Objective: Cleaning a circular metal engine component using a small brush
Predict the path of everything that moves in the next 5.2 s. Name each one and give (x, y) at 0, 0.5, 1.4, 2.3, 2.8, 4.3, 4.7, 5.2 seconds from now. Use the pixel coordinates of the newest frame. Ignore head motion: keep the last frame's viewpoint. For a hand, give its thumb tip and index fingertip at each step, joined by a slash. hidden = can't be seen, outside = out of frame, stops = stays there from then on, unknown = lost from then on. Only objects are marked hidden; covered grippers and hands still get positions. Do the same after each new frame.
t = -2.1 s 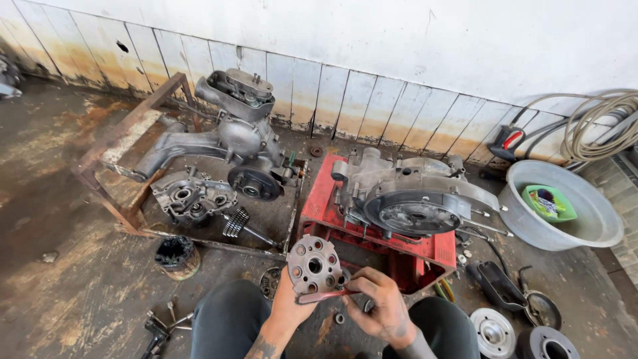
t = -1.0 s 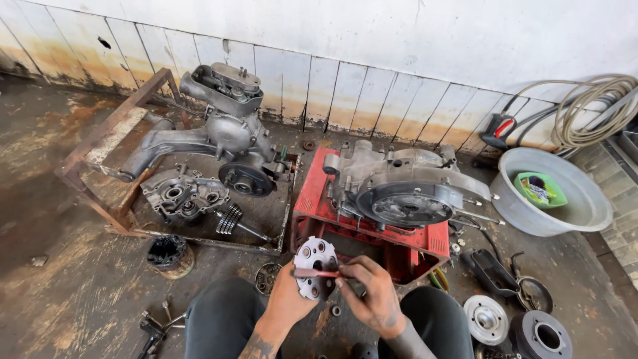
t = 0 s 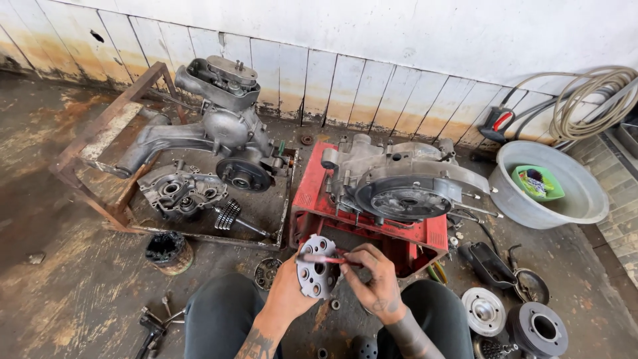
round metal clutch plate with holes and hub: (318, 267) (318, 267) (318, 265) (315, 264) (309, 262) (303, 256) stops
small red-handled brush: (331, 260) (343, 245) (335, 254) (323, 272) (333, 254) (329, 265) (324, 285) (328, 269)
left hand: (326, 286)/(330, 263) (327, 288)/(331, 262) (330, 289)/(333, 259) (328, 286)/(333, 262) (326, 286)/(331, 261) (325, 283)/(327, 255) (324, 282)/(325, 253) (322, 281)/(323, 251)
right hand: (346, 265)/(347, 257) (351, 260)/(352, 252) (349, 264)/(350, 256) (341, 274)/(341, 265) (344, 267)/(345, 258) (344, 277)/(343, 269) (342, 289)/(341, 279) (344, 276)/(345, 269)

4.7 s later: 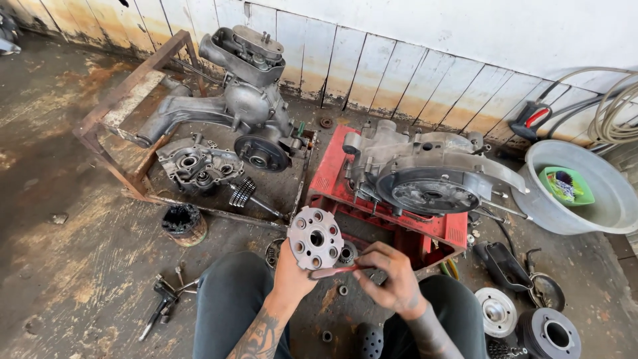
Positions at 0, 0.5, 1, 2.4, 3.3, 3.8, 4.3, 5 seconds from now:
round metal clutch plate with holes and hub: (316, 238) (316, 239) (314, 239) (333, 252) (363, 243) (313, 248) (295, 248) (297, 245)
small red-handled brush: (339, 270) (344, 255) (343, 259) (357, 232) (407, 225) (331, 266) (332, 263) (339, 241)
left hand: (338, 268)/(341, 239) (337, 266)/(340, 237) (336, 264)/(339, 234) (339, 266)/(341, 232) (339, 245)/(341, 253) (298, 227)/(313, 227) (276, 231)/(298, 206) (267, 220)/(301, 207)
right hand: (357, 276)/(356, 266) (360, 264)/(361, 256) (360, 266)/(359, 255) (367, 246)/(370, 237) (381, 242)/(382, 244) (335, 280)/(339, 271) (344, 263)/(346, 270) (354, 245)/(356, 253)

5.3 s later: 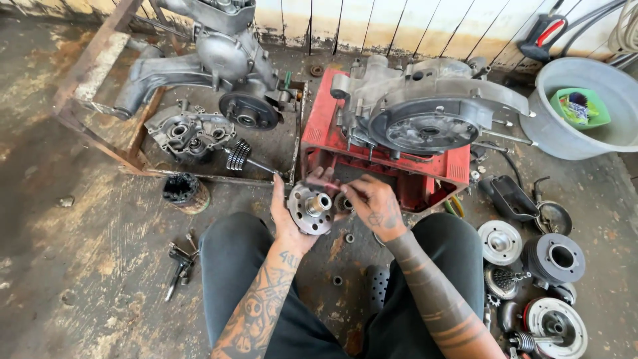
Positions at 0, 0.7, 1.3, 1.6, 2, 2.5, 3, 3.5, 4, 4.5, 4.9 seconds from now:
round metal clutch plate with holes and hub: (311, 208) (318, 213) (320, 215) (325, 219) (293, 202) (287, 198) (294, 200) (318, 214) (317, 217) (317, 214) (276, 198)
small red-handled brush: (330, 185) (329, 195) (328, 199) (336, 199) (331, 196) (310, 219) (338, 192) (328, 199) (336, 191) (330, 195) (317, 211)
left hand: (271, 176)/(315, 167) (283, 173)/(328, 170) (289, 175)/(331, 175) (297, 173)/(342, 180) (261, 176)/(293, 157) (256, 185)/(276, 158) (261, 183)/(287, 151) (290, 181)/(320, 166) (290, 181)/(323, 165) (282, 179)/(319, 163) (236, 179)/(266, 150)
right hand: (343, 189)/(344, 194) (343, 191)/(343, 191) (341, 198)/(340, 196) (350, 203)/(349, 201) (347, 200)/(348, 200) (325, 221)/(326, 221) (348, 202)/(349, 200) (338, 205)/(339, 192) (348, 198)/(355, 192) (341, 201)/(348, 197) (330, 215)/(339, 209)

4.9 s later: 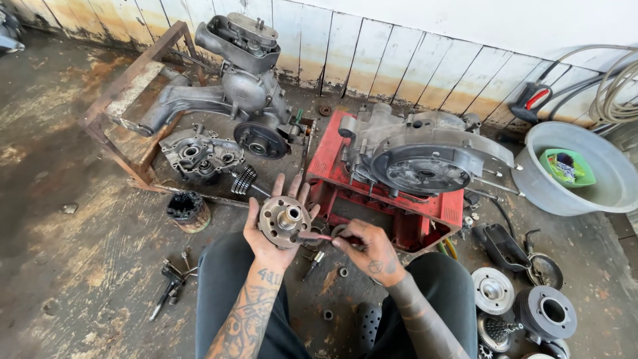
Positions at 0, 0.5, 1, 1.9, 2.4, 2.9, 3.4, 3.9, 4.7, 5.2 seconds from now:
round metal clutch plate with holes and hub: (285, 220) (289, 222) (326, 249) (301, 230) (293, 225) (321, 242) (292, 225) (291, 223) (289, 224) (294, 223)
small red-handled brush: (322, 237) (318, 243) (327, 235) (306, 235) (336, 219) (336, 219) (308, 240) (316, 245) (318, 239) (320, 238)
left hand: (251, 198)/(281, 176) (256, 199)/(287, 178) (300, 205)/(337, 205) (263, 208)/(304, 189) (242, 205)/(290, 181) (280, 203)/(328, 196) (240, 207)/(286, 182) (238, 207)/(283, 180) (262, 214)/(279, 185) (264, 214)/(286, 188)
right hand: (334, 242)/(342, 238) (330, 248)/(338, 245) (340, 235)/(345, 235) (320, 247)/(324, 247) (348, 229)/(352, 227) (346, 228)/(349, 224) (321, 247)/(323, 244) (329, 248)/(335, 246) (330, 244)/(336, 244) (333, 244)/(338, 243)

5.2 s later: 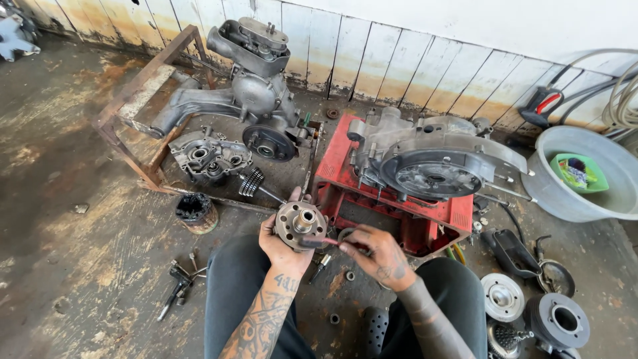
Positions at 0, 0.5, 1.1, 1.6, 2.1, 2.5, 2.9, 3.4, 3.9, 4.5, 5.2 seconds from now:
round metal clutch plate with holes and hub: (301, 225) (307, 223) (309, 224) (310, 223) (311, 221) (310, 221) (310, 221) (310, 221) (307, 220) (308, 219) (326, 228)
small red-handled brush: (328, 241) (339, 233) (327, 246) (338, 235) (351, 226) (350, 225) (356, 224) (337, 241) (335, 239) (351, 227) (349, 218)
left hand: (272, 216)/(293, 191) (279, 208)/(298, 196) (278, 209)/(303, 195) (278, 205)/(306, 189) (282, 209)/(307, 188) (280, 205)/(307, 188) (279, 204)/(307, 189) (279, 205)/(306, 187) (277, 207)/(302, 188) (279, 206)/(302, 188) (303, 202)/(324, 200)
right hand: (341, 247)/(346, 246) (350, 244)/(356, 243) (344, 249)/(349, 246) (351, 243)/(355, 238) (358, 236)/(364, 230) (358, 236)/(362, 231) (364, 234)/(368, 230) (352, 242)/(359, 238) (351, 240)/(357, 237) (360, 232)/(366, 230) (361, 225)/(365, 221)

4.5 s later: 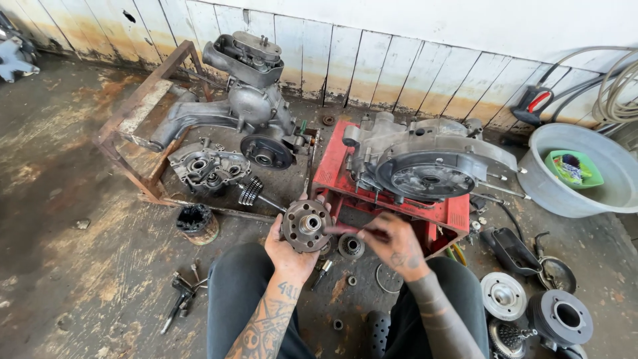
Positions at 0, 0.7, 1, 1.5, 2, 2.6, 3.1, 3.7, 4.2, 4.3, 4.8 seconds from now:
round metal clutch plate with holes and hub: (307, 225) (325, 233) (332, 243) (334, 244) (296, 227) stops
small red-handled brush: (350, 231) (347, 223) (344, 230) (354, 223) (321, 246) (332, 234) (318, 249) (332, 233) (325, 243) (321, 247) (337, 232)
left hand: (278, 213)/(301, 195) (301, 209)/(322, 206) (315, 217)/(333, 216) (315, 219)/(338, 214) (268, 215)/(288, 200) stops
right hand: (359, 236)/(364, 233) (359, 229)/(363, 225) (359, 231)/(363, 227) (363, 230)/(366, 226) (336, 247)/(338, 244) (343, 242)/(347, 239) (333, 251)/(339, 249) (341, 244)/(348, 241) (339, 250)/(345, 246) (336, 252)/(342, 249) (349, 242)/(355, 239)

